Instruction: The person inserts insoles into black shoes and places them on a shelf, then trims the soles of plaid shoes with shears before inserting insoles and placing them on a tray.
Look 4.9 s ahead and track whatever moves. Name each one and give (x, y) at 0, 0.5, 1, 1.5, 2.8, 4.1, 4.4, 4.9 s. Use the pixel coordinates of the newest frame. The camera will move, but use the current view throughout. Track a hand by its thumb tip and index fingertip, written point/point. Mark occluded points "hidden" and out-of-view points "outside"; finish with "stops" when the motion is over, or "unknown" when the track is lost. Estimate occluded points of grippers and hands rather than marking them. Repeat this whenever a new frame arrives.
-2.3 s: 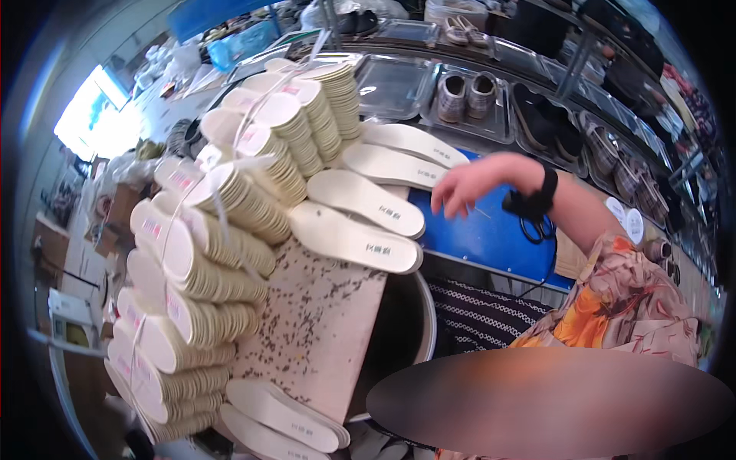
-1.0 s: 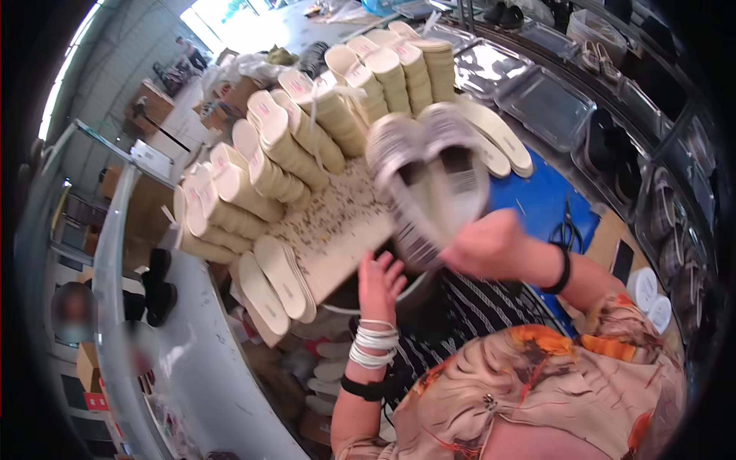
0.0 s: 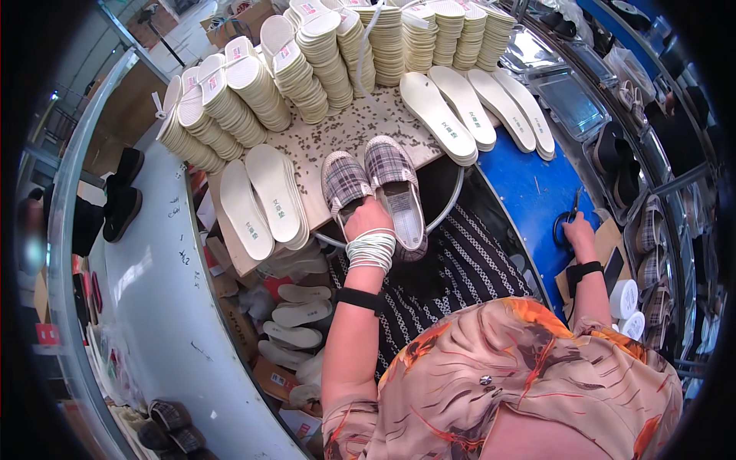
pair of grey-purple plaid shoes: (374, 193) (378, 206) (351, 274) (353, 262) (320, 241) (376, 203) stops
black-handled shears: (570, 221) (570, 217) (478, 201) (461, 217) (424, 240) hidden hidden hidden
cream insole with pink label: hidden hidden hidden hidden hidden (316, 12) (310, 11) (265, 16)
cream insole with pink label: hidden hidden hidden hidden hidden outside outside (465, 25)
left hand: (376, 203)/(372, 210) (347, 236)/(347, 231) (330, 289)/(329, 271) (327, 281)/(329, 264) (310, 274)/(335, 256) (334, 38)/(312, 32) (318, 38)/(315, 33) (252, 26)/(252, 22)
right hand: (567, 222)/(579, 216) (570, 221)/(577, 208) (477, 230)/(454, 212) (464, 248)/(450, 218) (436, 265)/(425, 232) (354, 35)/(353, 27) (352, 31)/(354, 29) (551, 33)/(542, 19)

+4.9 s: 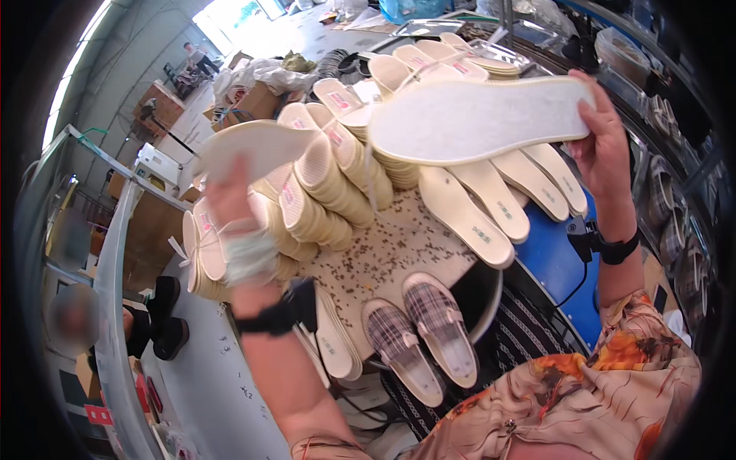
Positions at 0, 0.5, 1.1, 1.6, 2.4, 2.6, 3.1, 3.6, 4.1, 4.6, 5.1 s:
pair of grey-purple plaid shoes: (420, 336) (420, 336) (420, 336) (423, 317) hidden hidden hidden hidden hidden hidden hidden
pair of black slip-on shoes: (610, 148) (610, 148) (610, 148) hidden hidden hidden (570, 110) (566, 110) (423, 325) (412, 321) (416, 342)
cream insole with pink label: (255, 149) (442, 437) (420, 367) hidden hidden hidden hidden hidden hidden hidden hidden
cream insole with pink label: (477, 120) (503, 320) (444, 329) hidden hidden hidden hidden hidden hidden hidden hidden
left hand: (245, 168)/(244, 158) (426, 440)/(429, 429) (435, 402)/(433, 396) (438, 334)/(428, 332) unknown
right hand: (576, 107)/(560, 84) (531, 301)/(518, 279) (464, 351)/(459, 346) (466, 348)/(468, 342) (439, 429)/(425, 421) (445, 378)/(433, 366) (578, 126)/(581, 111) (581, 112)/(584, 126) (459, 382)/(451, 366) (607, 273)/(615, 261) (607, 259)/(597, 253)

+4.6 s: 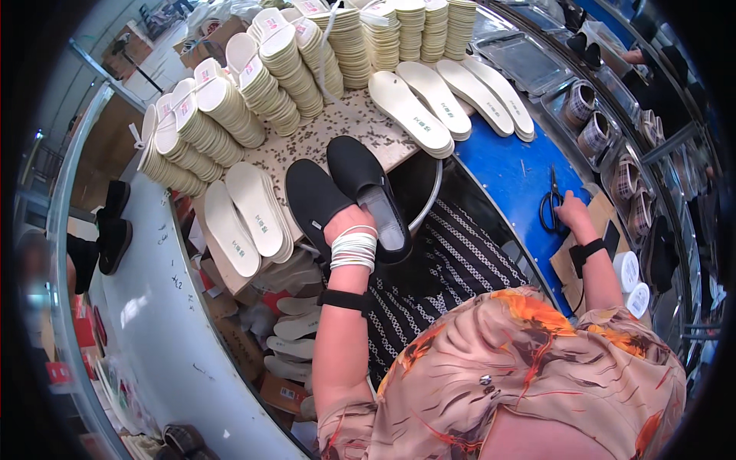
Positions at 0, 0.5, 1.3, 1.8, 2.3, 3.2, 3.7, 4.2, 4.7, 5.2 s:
pair of black slip-on shoes: (347, 198) (350, 217) (347, 285) (327, 275) (297, 270) (311, 256) (334, 232) (338, 229) (358, 198) (354, 208)
black-handled shears: (553, 202) (559, 183) (432, 218) (445, 220) (489, 192) (535, 196) (556, 198) stops
left hand: (362, 203)/(349, 214) (340, 248)/(335, 243) (319, 310)/(318, 288) (305, 298)/(303, 280) (312, 318)/(316, 305) (321, 273)/(311, 262) (342, 264)/(329, 256) (351, 265)/(333, 255) (367, 227)/(348, 219) (442, 154)/(422, 124)
right hand: (558, 207)/(567, 199) (557, 180)/(546, 175) (439, 242)/(425, 211) (458, 246)/(441, 214) (481, 203)/(480, 187) (517, 195)/(519, 176) (412, 225)/(401, 203) (401, 201)/(398, 190) (402, 186)/(399, 172) (460, 136)/(455, 125)

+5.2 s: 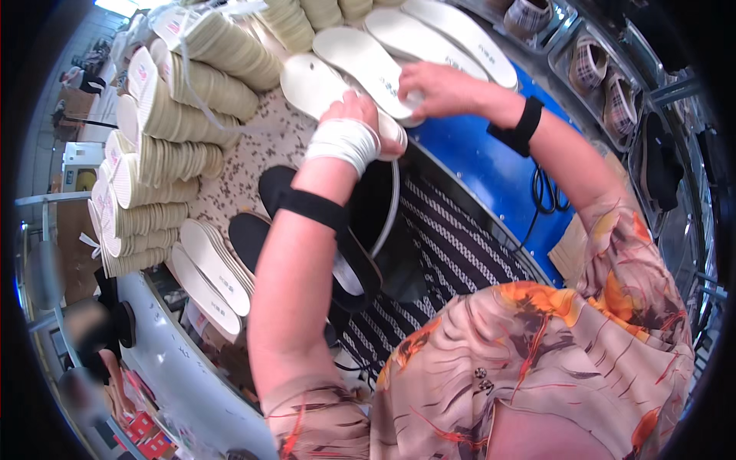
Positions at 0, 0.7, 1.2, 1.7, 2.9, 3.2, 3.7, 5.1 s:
pair of black slip-on shoes: (308, 239) (308, 239) (308, 239) (308, 239) (288, 230) (252, 343) hidden (152, 364)
pair of blue-grey plaid shoes: (521, 14) (521, 14) (521, 14) (521, 14) (521, 14) (521, 14) (521, 14) (319, 228)
white insole with green lettering: (340, 103) (169, 252) (272, 266) (303, 353) hidden hidden hidden hidden
white insole with green lettering: (368, 71) (289, 100) (307, 249) (375, 312) (328, 250) hidden hidden hidden
left hand: (394, 149)/(361, 114) (193, 345)/(179, 323) (319, 285)/(270, 273) (309, 335)/(317, 340) (303, 253)/(293, 261) (241, 370)/(246, 374) (135, 342)/(133, 337) (303, 260)/(280, 248)
right hand: (415, 114)/(405, 99) (411, 155)/(395, 140) (337, 260)/(322, 229) (373, 308)/(370, 301) (344, 217)/(344, 211) (386, 208)/(376, 199) (409, 123)/(401, 115) (374, 312)/(384, 303)

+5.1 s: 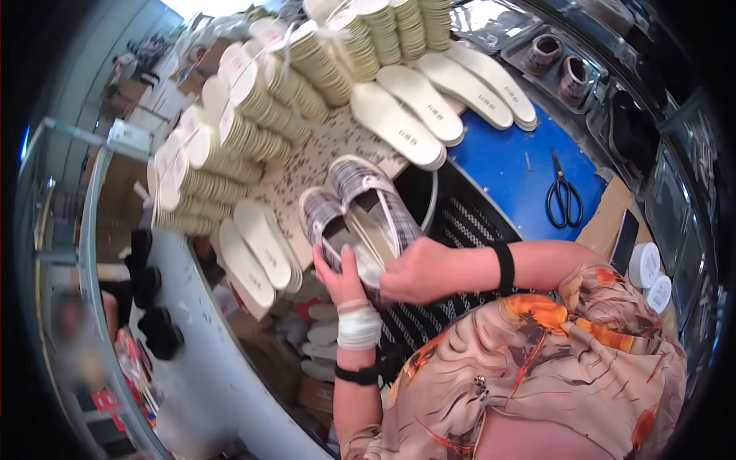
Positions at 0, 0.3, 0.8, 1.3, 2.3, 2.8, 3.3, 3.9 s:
pair of blue-grey plaid shoes: (359, 219) (351, 233) (356, 228) (350, 225) (327, 316) (324, 290) (324, 290) (303, 297)
black-handled shears: (561, 192) (561, 192) (553, 185) (551, 162) (403, 259) (406, 253) (404, 255) (390, 271)
left hand: (340, 249)/(318, 242) (313, 273)/(305, 267) (373, 229)/(367, 240) (354, 231)/(357, 233) (317, 338)/(310, 323) (307, 315)/(306, 307) (310, 309)/(304, 304) (315, 300)/(336, 287)
right hand: (398, 288)/(407, 280) (482, 199)/(482, 183) (564, 190)/(571, 173) (558, 159)/(552, 148) (421, 279)/(403, 250) (423, 272)/(410, 245) (426, 275)/(411, 245) (417, 284)/(399, 257)

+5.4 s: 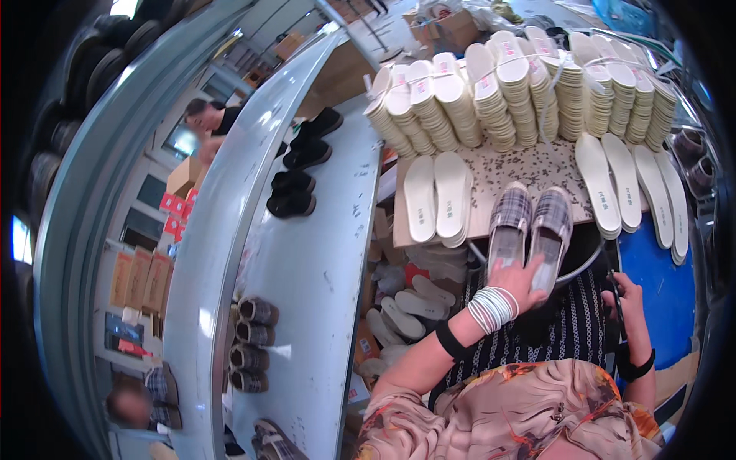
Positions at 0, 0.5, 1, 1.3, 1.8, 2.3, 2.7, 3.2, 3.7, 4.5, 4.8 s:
pair of blue-grey plaid shoes: (529, 236) (435, 303) (139, 421) (168, 429) hidden hidden hidden hidden (156, 431) stops
pair of pink-brown plaid shoes: (693, 161) (693, 161) (693, 161) (693, 161) (693, 161) (693, 161) (689, 157) (685, 152) (680, 147) (528, 231) (525, 231)
black-handled shears: (616, 297) (630, 240) (537, 232) (545, 268) (597, 192) (702, 168) hidden hidden hidden (579, 274) (613, 246)
left hand: (539, 287)/(534, 253) (369, 400)/(361, 340) (128, 416)/(124, 414) (158, 437)/(154, 439) (181, 380)/(158, 337) (544, 302)/(542, 288) (549, 306)/(548, 291) (552, 301)/(544, 292) (575, 253)/(575, 242) (549, 245)/(535, 249) (524, 238)/(523, 240)
right hand: (606, 294)/(611, 278) (621, 234)/(620, 210) (531, 250)/(527, 217) (526, 292)/(528, 259) (593, 192)/(569, 190) (700, 179)/(708, 158) (653, 128)/(655, 112) unknown

